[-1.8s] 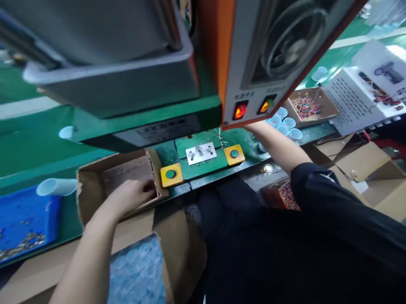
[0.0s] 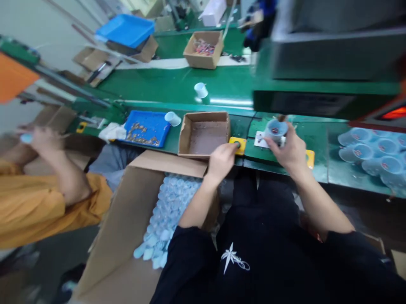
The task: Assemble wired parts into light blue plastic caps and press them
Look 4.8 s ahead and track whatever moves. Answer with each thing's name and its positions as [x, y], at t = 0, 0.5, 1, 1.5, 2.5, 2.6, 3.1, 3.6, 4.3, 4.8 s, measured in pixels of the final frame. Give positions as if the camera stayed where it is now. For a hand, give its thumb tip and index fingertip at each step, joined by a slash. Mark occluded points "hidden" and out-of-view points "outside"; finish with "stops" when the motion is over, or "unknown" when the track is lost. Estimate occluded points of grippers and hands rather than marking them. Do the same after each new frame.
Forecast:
left hand: [233, 148]/[236, 145] [240, 159]/[245, 158] [232, 149]/[236, 148] [259, 129]/[262, 129] [278, 127]/[273, 125] [279, 127]/[273, 126] [275, 126]/[271, 126] [279, 125]/[274, 126] [239, 150]/[243, 145] [219, 164]/[217, 162]
right hand: [266, 136]/[279, 122] [300, 165]/[309, 153] unknown

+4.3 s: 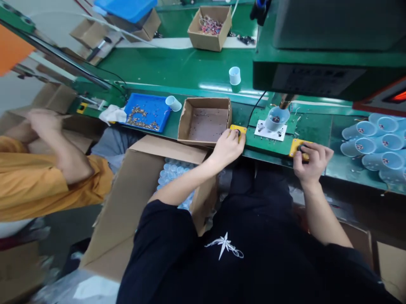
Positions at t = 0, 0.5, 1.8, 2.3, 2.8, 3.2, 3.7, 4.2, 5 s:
light blue plastic cap: hidden hidden hidden hidden hidden [350, 140] [281, 122] [279, 117] [275, 125]
small cardboard box of metal parts: [205, 122] [207, 123] [197, 100] [195, 104] [200, 117] stops
left hand: [240, 138]/[245, 134] [219, 151]/[218, 149] [205, 143]/[204, 146] [206, 142]/[206, 142] [208, 134]/[206, 136] [208, 133]/[209, 135] [211, 125]/[211, 127] [217, 121]/[219, 121] [247, 129]/[248, 131]
right hand: [296, 153]/[300, 152] [282, 141]/[310, 107] unknown

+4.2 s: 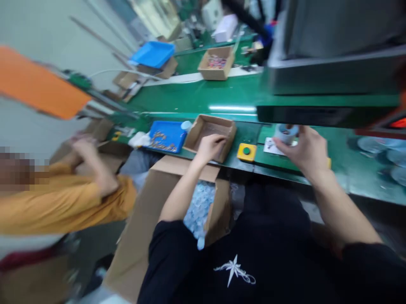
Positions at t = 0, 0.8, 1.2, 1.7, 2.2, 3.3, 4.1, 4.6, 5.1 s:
light blue plastic cap: [285, 133] [283, 141] [283, 141] [283, 141] [283, 141] [283, 141] [283, 141] hidden hidden
left hand: [226, 141]/[228, 140] [254, 147]/[256, 149] [279, 137]/[275, 137] [284, 137]/[281, 137] [288, 135]/[283, 137] [253, 142]/[253, 144] [224, 153]/[227, 153] [220, 151]/[217, 153] [220, 155]/[220, 159]
right hand: [274, 140]/[287, 128] [309, 170]/[312, 166] [310, 171]/[315, 167] [314, 172]/[317, 169] [317, 172]/[321, 170] [314, 171]/[313, 170] [314, 169]/[310, 166] unknown

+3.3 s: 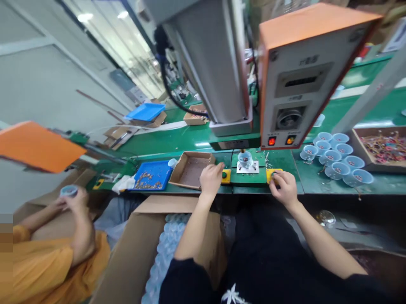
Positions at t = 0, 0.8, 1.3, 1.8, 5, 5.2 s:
left hand: [223, 165]/[224, 166] [204, 179]/[207, 179] [201, 179]/[199, 181] [201, 182]/[201, 186] unknown

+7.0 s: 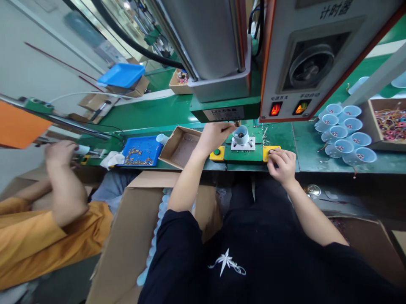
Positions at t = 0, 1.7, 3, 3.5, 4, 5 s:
light blue plastic cap: [241, 136] [241, 136] hidden [274, 110] hidden hidden
left hand: [230, 132]/[227, 138] [184, 166]/[183, 164] [229, 143]/[231, 145] stops
right hand: [269, 160]/[267, 159] [246, 141]/[246, 123] unknown

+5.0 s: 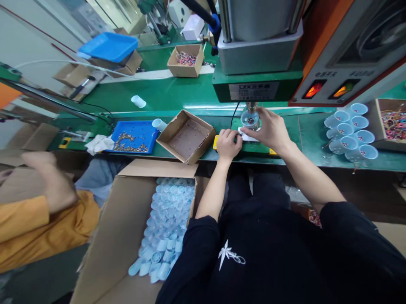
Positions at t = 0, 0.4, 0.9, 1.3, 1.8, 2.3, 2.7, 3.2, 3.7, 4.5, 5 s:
left hand: [236, 134]/[238, 137] [236, 134]/[238, 136] [236, 132]/[238, 132] [227, 138]/[228, 137] [224, 142]/[225, 142] [243, 121]/[245, 121] [253, 120]/[246, 122] [252, 122]/[247, 122] [228, 124]/[228, 128] [202, 126]/[203, 130] [195, 127]/[196, 128]
right hand: [242, 128]/[249, 112] [242, 127]/[250, 109] [240, 130]/[252, 119] [273, 143]/[275, 137] [273, 148]/[273, 149] [276, 148]/[275, 148] stops

